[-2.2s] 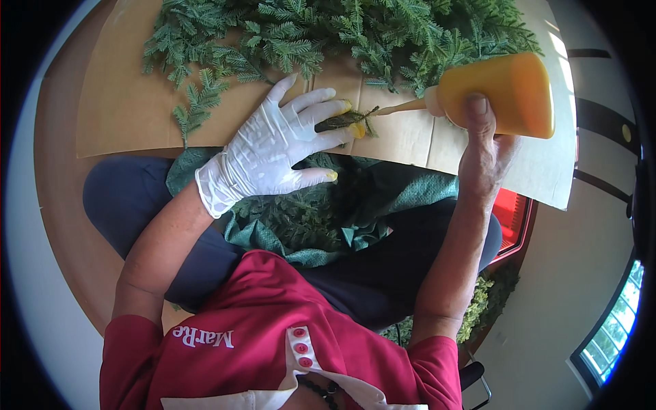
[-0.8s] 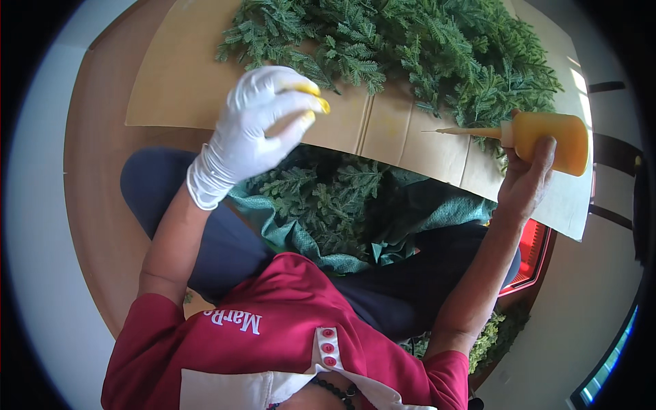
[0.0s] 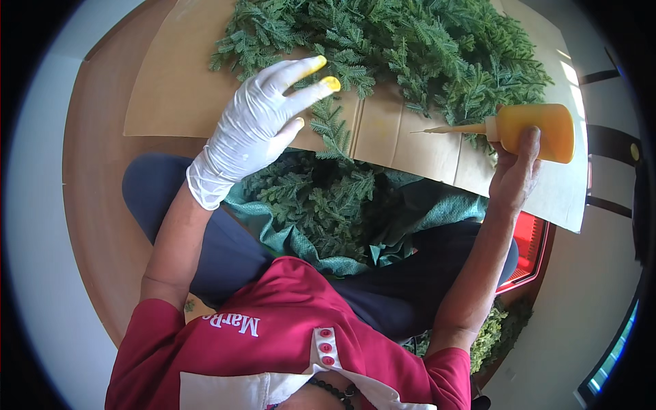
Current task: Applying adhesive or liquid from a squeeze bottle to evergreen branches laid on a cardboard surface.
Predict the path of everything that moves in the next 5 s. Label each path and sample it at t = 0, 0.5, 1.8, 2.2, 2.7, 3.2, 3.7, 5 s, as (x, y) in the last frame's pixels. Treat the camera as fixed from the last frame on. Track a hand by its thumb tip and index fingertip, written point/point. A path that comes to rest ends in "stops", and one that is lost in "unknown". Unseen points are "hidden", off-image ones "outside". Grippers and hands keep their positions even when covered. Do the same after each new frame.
yellow squeeze bottle: (529, 131) (533, 135) (486, 112) (482, 112) (486, 113) (495, 113) (496, 112) (504, 114)
small evergreen sprig: (330, 128) (373, 123) hidden (371, 121) (370, 121) (370, 119) (372, 118) (382, 120)
left hand: (301, 117)/(325, 80) (344, 133)/(350, 116) unknown
right hand: (531, 129)/(524, 115) (536, 132)/(527, 115) (470, 107)/(478, 97) (474, 107)/(479, 93) (479, 111)/(478, 97) (481, 107)/(485, 99) (480, 105)/(486, 98) (491, 107)/(492, 105)

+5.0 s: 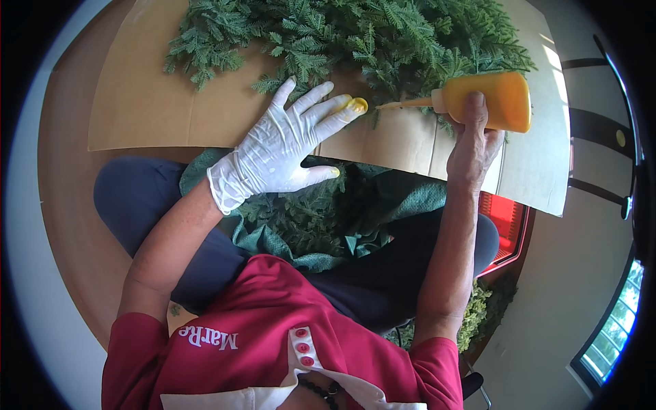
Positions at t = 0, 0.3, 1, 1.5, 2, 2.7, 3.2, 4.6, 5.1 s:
yellow squeeze bottle: (484, 101) (494, 113) (483, 116) (492, 119) (506, 137) (499, 140) (496, 137) (504, 136) (515, 141)
right hand: (471, 94)/(471, 91) (483, 105)/(476, 98) (468, 109)/(472, 99) (471, 111)/(479, 102) (491, 134)/(499, 103) (480, 139)/(497, 112) (477, 135)/(495, 110) (483, 134)/(505, 111) (496, 137)/(511, 115)

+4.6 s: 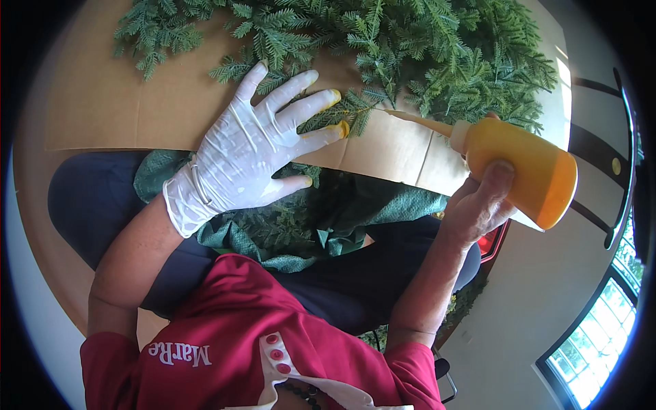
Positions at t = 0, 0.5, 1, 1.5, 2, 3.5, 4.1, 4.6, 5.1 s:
yellow squeeze bottle: (517, 167) (527, 174) (496, 165) (507, 160) (527, 163) (532, 175) (533, 169) (528, 163) (526, 160)
small evergreen sprig: hidden (342, 114) (338, 109) (343, 109) (341, 188) hidden hidden hidden hidden
right hand: (494, 161)/(522, 137) (508, 167)/(527, 141) (468, 161)/(499, 126) (485, 150)/(496, 129) (532, 164)/(523, 134) (541, 173)/(527, 141) (545, 172)/(527, 138) (537, 167)/(521, 131) (537, 166)/(518, 131)

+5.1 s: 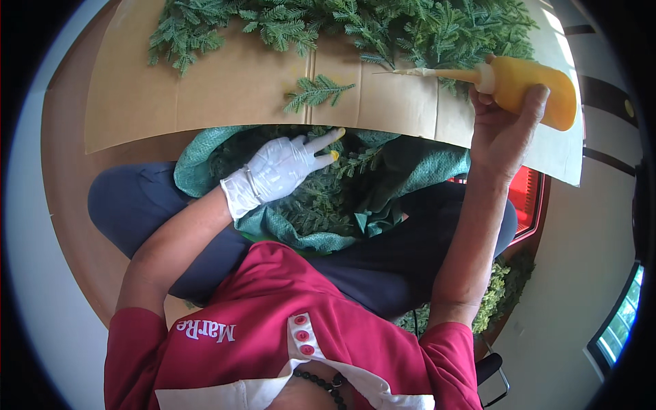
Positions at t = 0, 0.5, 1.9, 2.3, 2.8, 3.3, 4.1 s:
yellow squeeze bottle: (529, 89) (532, 94) (512, 89) (480, 81) (462, 79) (479, 86) (477, 89)
left hand: (301, 161)/(324, 146) (295, 151)/(302, 136) (277, 131)/(288, 96) (291, 157)/(318, 108) (288, 158)/(318, 111) (287, 156)/(315, 113) unknown
right hand: (539, 89)/(513, 66) (541, 89)/(516, 68) (519, 86)/(500, 64) (486, 82)/(469, 64) (445, 80)/(451, 61) (462, 85)/(470, 67) (458, 86)/(465, 64)

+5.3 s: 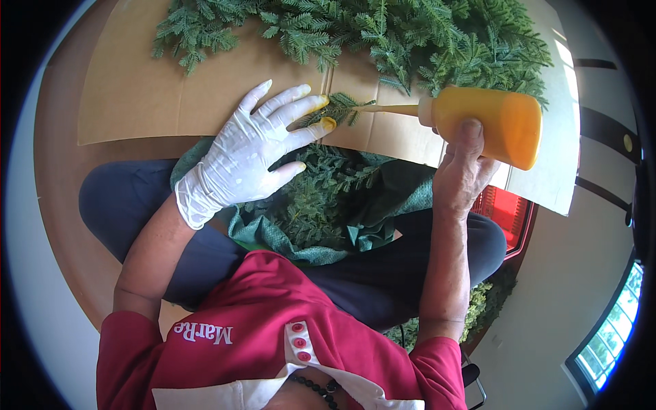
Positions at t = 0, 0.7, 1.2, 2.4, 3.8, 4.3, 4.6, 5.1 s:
yellow squeeze bottle: (483, 123) (533, 123) (534, 140) (574, 199) (485, 120) (507, 131) (495, 125) (515, 130)
small evergreen sprig: (337, 109) (340, 122) (574, 273) hidden hidden hidden hidden hidden
left hand: (289, 163)/(324, 127) (296, 129)/(313, 123) (551, 258)/(578, 262) (327, 104)/(359, 74) (334, 153)/(365, 119) unknown
right hand: (463, 119)/(474, 101) (542, 124)/(518, 107) (544, 155)/(519, 128) (585, 208)/(570, 175) (467, 118)/(469, 104) (488, 124)/(491, 112) (470, 119)/(483, 108) (490, 120)/(502, 113)

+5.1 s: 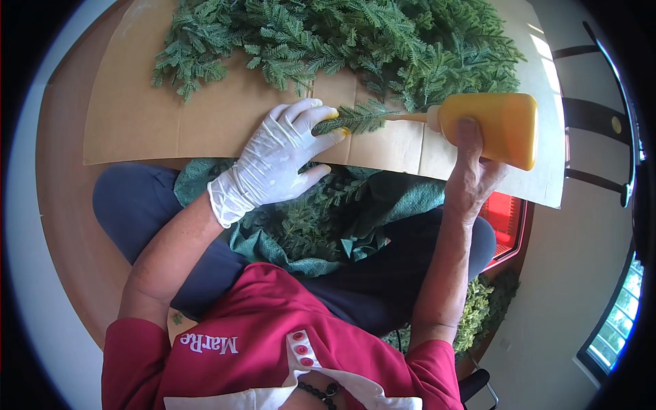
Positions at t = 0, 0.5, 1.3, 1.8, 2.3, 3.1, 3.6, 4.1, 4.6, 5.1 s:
yellow squeeze bottle: (485, 127) (487, 128) (495, 121) (501, 116) (502, 116) (496, 116) (514, 125) (363, 146) (340, 138) (312, 79)
small evergreen sprig: (352, 120) (352, 120) (372, 116) (373, 118) (373, 118) (373, 118) (366, 122) hidden hidden hidden
right hand: (458, 121)/(472, 113) (470, 122)/(474, 112) (476, 116)/(478, 109) (484, 111)/(486, 105) (484, 108)/(486, 106) (482, 113)/(484, 106) (509, 115)/(502, 107) (389, 138)/(319, 145) (396, 172)/(290, 170) (431, 220)/(458, 222)

